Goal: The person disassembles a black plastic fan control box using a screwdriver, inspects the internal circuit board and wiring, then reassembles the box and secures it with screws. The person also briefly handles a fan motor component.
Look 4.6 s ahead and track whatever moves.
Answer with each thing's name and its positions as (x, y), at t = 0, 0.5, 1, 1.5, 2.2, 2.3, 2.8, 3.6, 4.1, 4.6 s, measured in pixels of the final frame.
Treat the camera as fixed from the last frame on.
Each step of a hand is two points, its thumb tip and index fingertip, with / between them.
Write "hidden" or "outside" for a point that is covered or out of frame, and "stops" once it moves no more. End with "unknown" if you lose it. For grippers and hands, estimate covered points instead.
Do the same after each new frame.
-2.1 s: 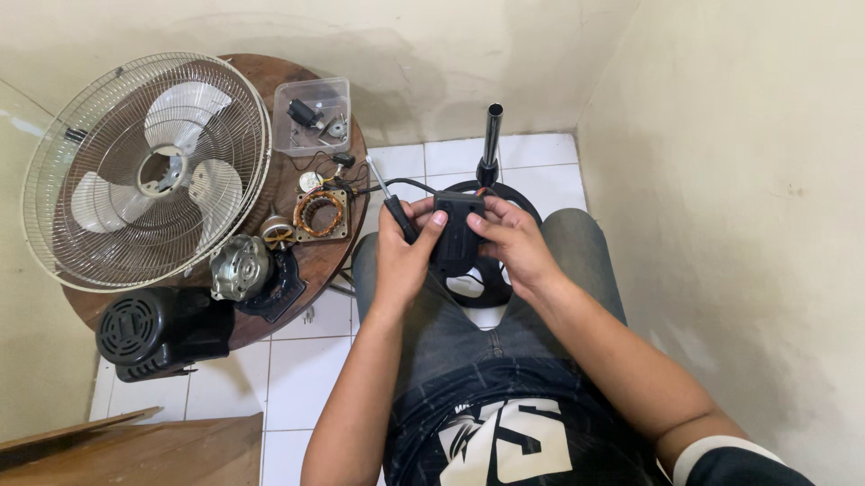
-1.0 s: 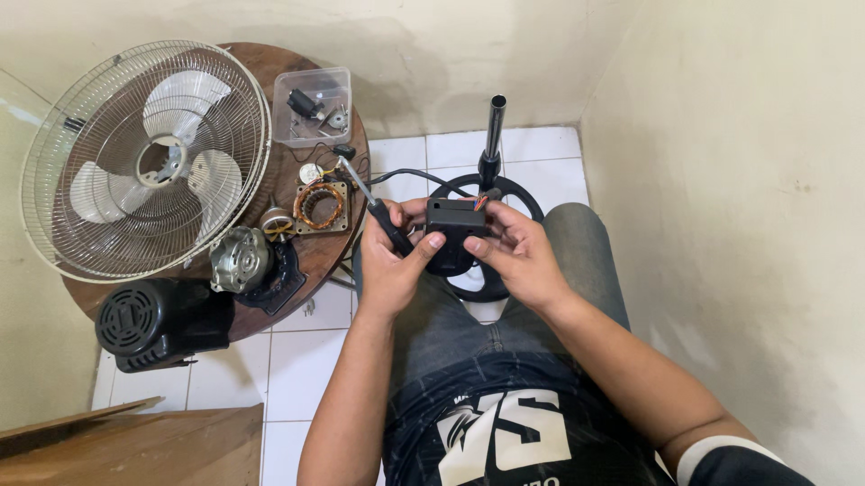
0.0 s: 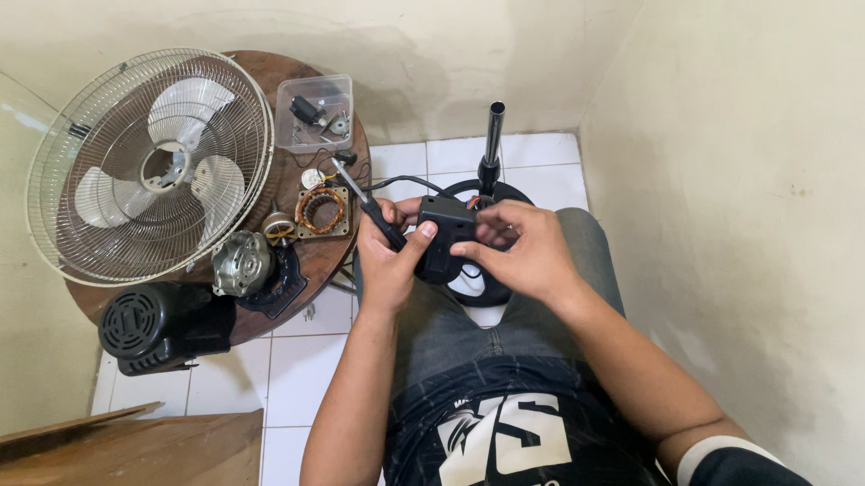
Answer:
black plastic fan control box: (443, 239) (447, 240) (456, 213) (468, 179) (481, 146) (487, 139) (482, 141) (494, 137) stops
black-handled screwdriver: (372, 208) (382, 201) (392, 192) (439, 220) (441, 207) (443, 203) (448, 198) (459, 181) (464, 174) (458, 173)
left hand: (432, 225)/(396, 216) (438, 224)/(407, 211) (414, 198)/(401, 198) (438, 232)/(433, 216) (434, 219)/(432, 204) (435, 220)/(435, 203) (443, 219)/(435, 207) (453, 195)/(450, 182) (458, 192)/(453, 174) (448, 184)/(443, 176)
right hand: (458, 252)/(474, 224) (453, 233)/(450, 203) (472, 211)/(477, 184) (478, 189)/(495, 155) (487, 174)/(507, 135) (491, 166)/(515, 129) (490, 165)/(517, 130) (500, 155)/(529, 124) stops

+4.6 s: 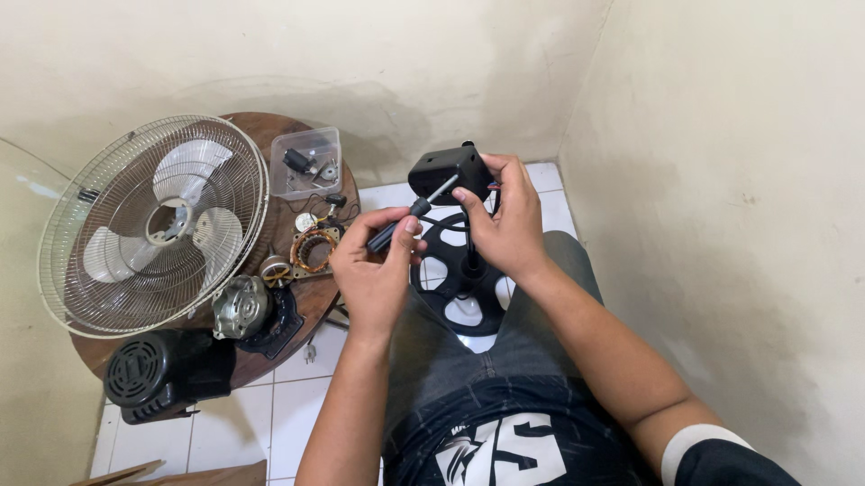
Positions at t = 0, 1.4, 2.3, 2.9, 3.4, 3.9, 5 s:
black-handled screwdriver: (419, 208) (428, 220) (419, 216) (419, 217) (418, 212) (420, 204) (433, 196)
left hand: (410, 218)/(407, 211) (436, 229)/(427, 215) (418, 217)/(419, 218) (426, 224)/(409, 222) (425, 219)/(411, 211) (419, 220)/(411, 204) (429, 209)/(426, 187)

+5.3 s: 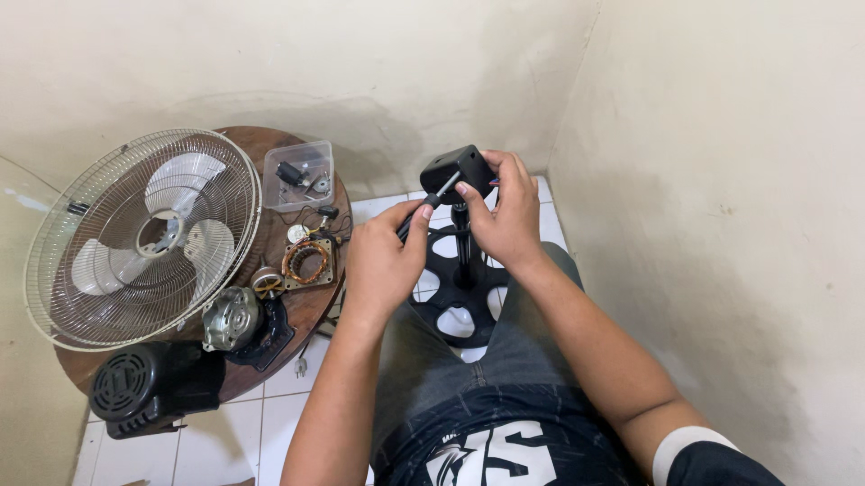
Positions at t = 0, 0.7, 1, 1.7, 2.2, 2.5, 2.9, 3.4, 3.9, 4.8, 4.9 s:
left hand: (427, 210)/(423, 203) (426, 212)/(421, 211) (430, 220)/(422, 199) (436, 218)/(423, 219) (428, 219)/(425, 204) (428, 215)/(420, 219) (428, 214)/(417, 220) (440, 215)/(430, 200) (440, 220)/(428, 206) (437, 217)/(433, 197) (429, 214)/(434, 206)

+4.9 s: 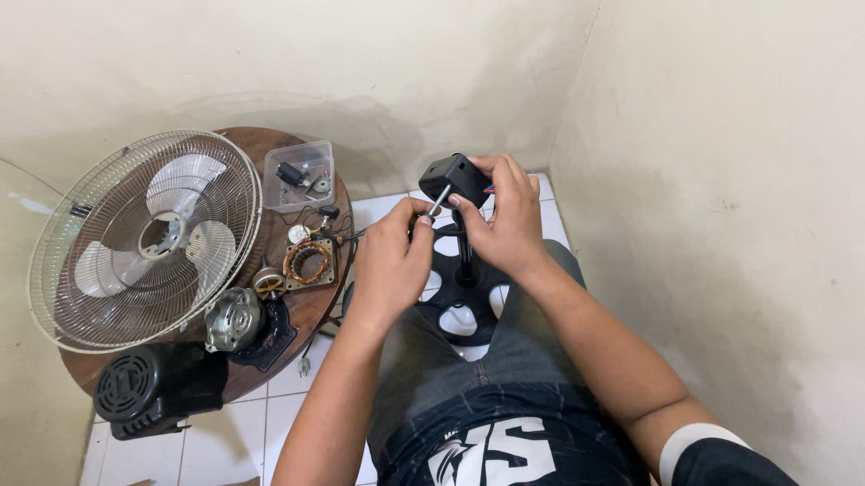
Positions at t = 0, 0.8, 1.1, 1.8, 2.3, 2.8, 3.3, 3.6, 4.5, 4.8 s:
black plastic fan control box: (456, 181) (461, 185) (455, 191) (414, 234) (403, 243) (397, 252) (399, 245) (396, 246) (389, 258) (387, 263)
black-handled screwdriver: (430, 215) (442, 203) (426, 211) (375, 236) (361, 261) (351, 273) (352, 275) (346, 281) (332, 282) (343, 293)
left hand: (427, 214)/(432, 206) (439, 225)/(446, 192) (419, 234)/(438, 190) (391, 231)/(389, 216) (395, 257)/(390, 238) (390, 272)/(370, 235) (402, 285)/(364, 225) (398, 285)/(363, 233) (383, 289)/(345, 230) (382, 287)/(362, 251)
right hand: (456, 200)/(470, 166) (458, 200)/(476, 169) (454, 204)/(475, 177) (437, 220)/(428, 197) (424, 227)/(409, 204) (419, 277)/(405, 213) (419, 272)/(412, 204) (416, 278)/(405, 206) (403, 274)/(386, 239) (403, 275)/(385, 244)

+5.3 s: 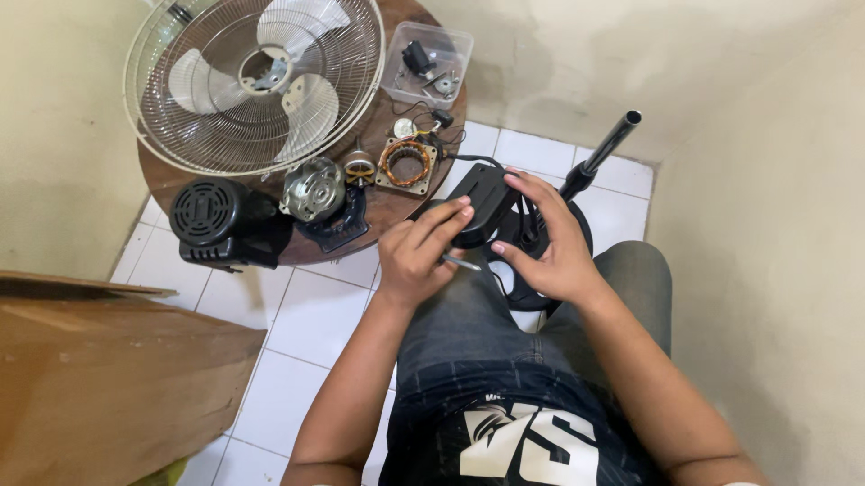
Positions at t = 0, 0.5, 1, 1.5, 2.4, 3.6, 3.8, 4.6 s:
black plastic fan control box: (480, 203) (421, 241) (412, 261) (416, 275) (421, 264) (569, 184) (616, 183) (663, 177)
black-handled screwdriver: (453, 259) (420, 297) (396, 309) (361, 250) (373, 245) (526, 194) (548, 198) (562, 238)
left hand: (461, 242)/(468, 209) (430, 280)/(423, 256) (419, 310)/(398, 276) (362, 249)/(360, 238) (392, 243)/(388, 239) (548, 191)/(540, 183) (585, 194)/(582, 177) (592, 220)/(602, 209)
right hand: (495, 250)/(508, 179) (447, 261)/(424, 235) (434, 279)/(420, 264) (405, 246)/(406, 236) (417, 233)/(429, 220) (559, 214)/(608, 178) (606, 210)/(665, 164) (648, 209)/(729, 162)

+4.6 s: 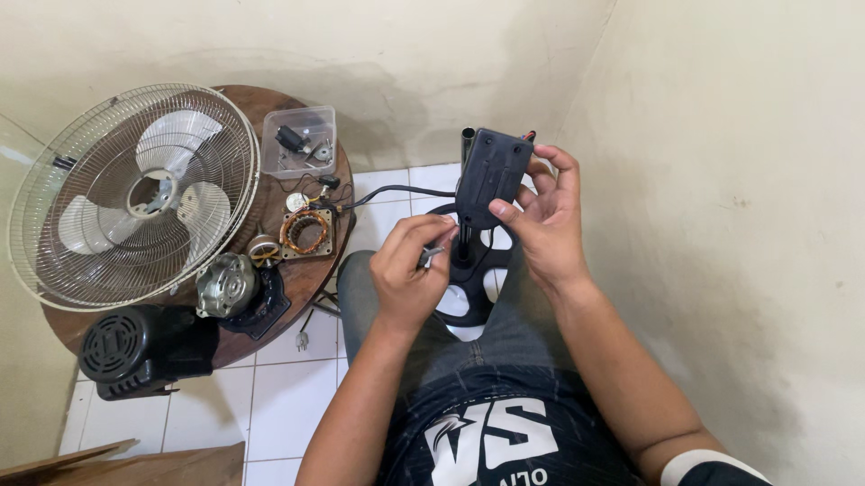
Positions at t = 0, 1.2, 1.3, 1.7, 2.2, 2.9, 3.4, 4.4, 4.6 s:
black plastic fan control box: (493, 177) (497, 175) (496, 176) (488, 182) (475, 192) (463, 198) (471, 195) (459, 205) (458, 209)
black-handled screwdriver: (426, 257) (438, 244) (447, 245) (437, 242) (435, 245) (407, 239) (396, 245) (440, 268) (442, 267)
small silver screw: hidden hidden hidden (466, 219) (456, 225) (453, 231) (450, 235) hidden hidden
left hand: (447, 233)/(446, 222) (460, 235)/(465, 213) (456, 240)/(465, 218) (456, 233)/(455, 219) (452, 237)/(443, 230) (441, 239)/(445, 223) (435, 241)/(423, 209) (444, 255)/(438, 244) (449, 263)/(437, 245)
right hand: (492, 207)/(537, 148) (497, 200)/(537, 147) (498, 199)/(537, 147) (490, 207)/(529, 155) (470, 222)/(514, 166) (460, 227)/(501, 170) (472, 223)/(508, 165) (461, 233)/(495, 174) (460, 236)/(491, 178)

